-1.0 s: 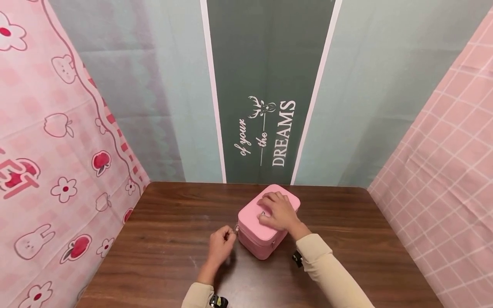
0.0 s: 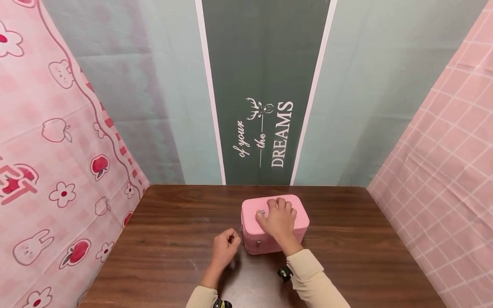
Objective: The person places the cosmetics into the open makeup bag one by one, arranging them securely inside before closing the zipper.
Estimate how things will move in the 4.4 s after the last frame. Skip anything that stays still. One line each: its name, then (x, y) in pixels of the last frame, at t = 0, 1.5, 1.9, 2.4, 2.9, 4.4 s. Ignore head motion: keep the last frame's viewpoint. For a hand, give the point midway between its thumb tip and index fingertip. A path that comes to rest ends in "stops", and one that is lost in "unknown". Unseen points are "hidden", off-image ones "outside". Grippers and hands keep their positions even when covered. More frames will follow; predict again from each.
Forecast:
right hand: (269, 209) (272, 209) (277, 206) (282, 203) (288, 204) (295, 211)

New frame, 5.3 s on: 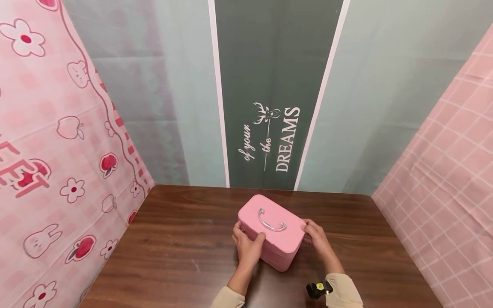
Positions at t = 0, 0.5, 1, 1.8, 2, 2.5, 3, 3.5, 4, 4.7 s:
left hand: (257, 230) (256, 230) (254, 221) (256, 226) (258, 237) (262, 245) (260, 245) (245, 237) (240, 230) (245, 242)
right hand: (307, 226) (307, 228) (303, 238) (297, 232) (295, 217) (288, 206) (290, 209) (296, 219) (297, 225) (294, 205)

